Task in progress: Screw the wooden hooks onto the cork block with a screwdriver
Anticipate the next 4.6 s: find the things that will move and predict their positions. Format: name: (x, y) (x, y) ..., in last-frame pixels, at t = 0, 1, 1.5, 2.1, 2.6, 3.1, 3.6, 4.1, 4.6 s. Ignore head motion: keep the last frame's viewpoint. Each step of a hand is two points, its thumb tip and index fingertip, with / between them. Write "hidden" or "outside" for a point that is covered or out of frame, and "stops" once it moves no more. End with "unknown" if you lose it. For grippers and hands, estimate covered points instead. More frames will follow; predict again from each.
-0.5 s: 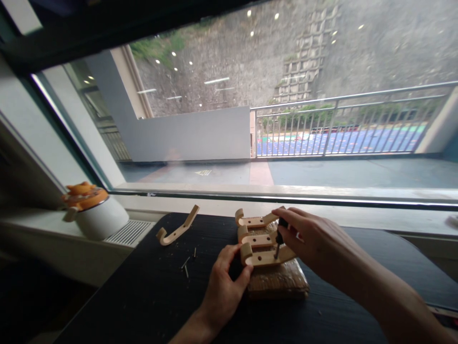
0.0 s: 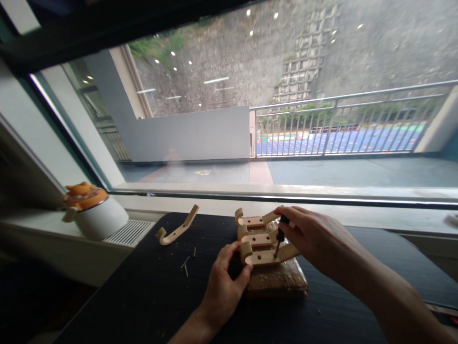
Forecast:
left hand: (247, 264)/(245, 245) (276, 259)/(273, 261) (276, 259)/(273, 263) (277, 260)/(270, 259) stops

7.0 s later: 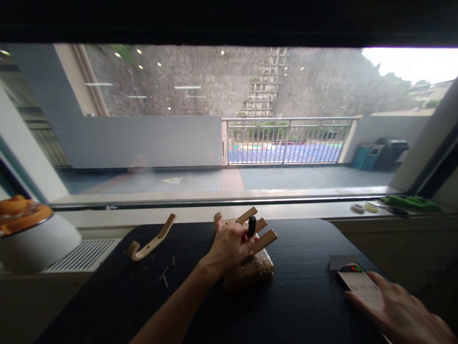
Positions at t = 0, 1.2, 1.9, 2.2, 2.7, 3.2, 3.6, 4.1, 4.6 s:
left hand: (258, 236)/(252, 244) (258, 236)/(251, 246) (258, 238)/(253, 246) (257, 252)/(253, 244) (251, 251)/(246, 252) (251, 250)/(245, 253) (251, 251)/(246, 251) (255, 252)/(246, 253) (256, 253)/(247, 252)
right hand: (354, 285)/(367, 274) (354, 258)/(353, 243) (260, 222)/(247, 225) (256, 224)/(244, 224) (254, 220)/(247, 220) (251, 217)/(244, 213) (253, 217)/(246, 215) (254, 217)/(249, 217) (257, 216)/(251, 216)

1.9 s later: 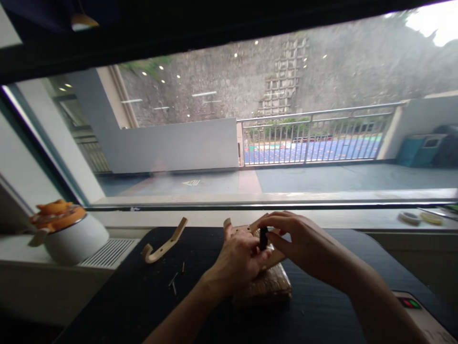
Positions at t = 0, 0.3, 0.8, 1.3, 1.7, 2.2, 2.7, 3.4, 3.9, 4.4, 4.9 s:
left hand: (269, 252)/(264, 261) (268, 268)/(264, 258) (263, 266)/(257, 266) (262, 265)/(256, 267) (263, 266)/(257, 265) (267, 268)/(257, 267) stops
right hand: (269, 235)/(254, 237) (265, 236)/(251, 236) (264, 231)/(256, 230) (261, 227)/(253, 222) (263, 227)/(255, 224) (263, 227)/(258, 227) (268, 226)/(261, 226) (264, 227)/(255, 225) (267, 226)/(265, 227) (263, 231)/(255, 228) (265, 231)/(257, 226)

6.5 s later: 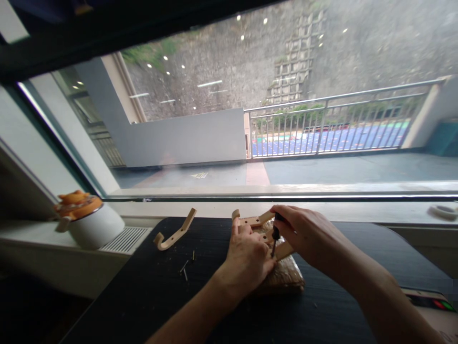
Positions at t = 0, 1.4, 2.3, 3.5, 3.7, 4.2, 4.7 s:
right hand: (279, 221)/(272, 220) (281, 224)/(273, 223) (281, 221)/(273, 221) (273, 225)/(259, 220) (275, 225)/(261, 220) (283, 222)/(275, 221) (277, 225)/(266, 223)

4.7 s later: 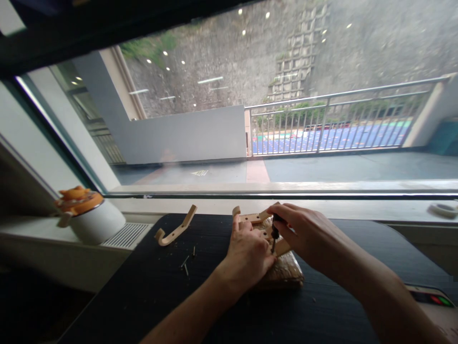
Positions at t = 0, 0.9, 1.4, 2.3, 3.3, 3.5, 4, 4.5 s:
right hand: (278, 221)/(267, 219) (279, 222)/(264, 219) (284, 216)/(275, 213) (284, 219)/(277, 223) (279, 221)/(271, 221) (277, 224)/(266, 217) (280, 218)/(272, 220) (274, 223)/(258, 222)

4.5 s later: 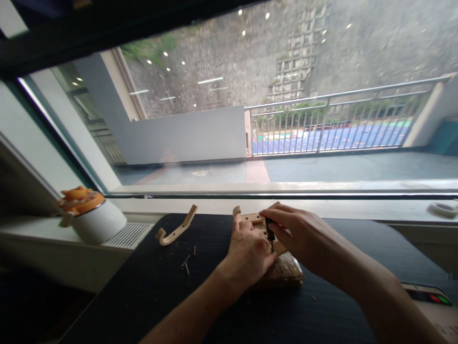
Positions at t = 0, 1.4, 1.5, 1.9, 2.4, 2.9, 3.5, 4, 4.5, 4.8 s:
small black-handled screwdriver: (270, 233) (279, 230) (279, 230) (270, 233) (278, 230) stops
right hand: (274, 222)/(258, 221) (282, 214)/(276, 220) (282, 214)/(279, 220) (274, 225)/(262, 227) (283, 219)/(278, 221) (278, 220)/(266, 219) (283, 216)/(280, 222) (277, 218)/(269, 225) (279, 220)/(266, 224) (280, 218)/(272, 219)

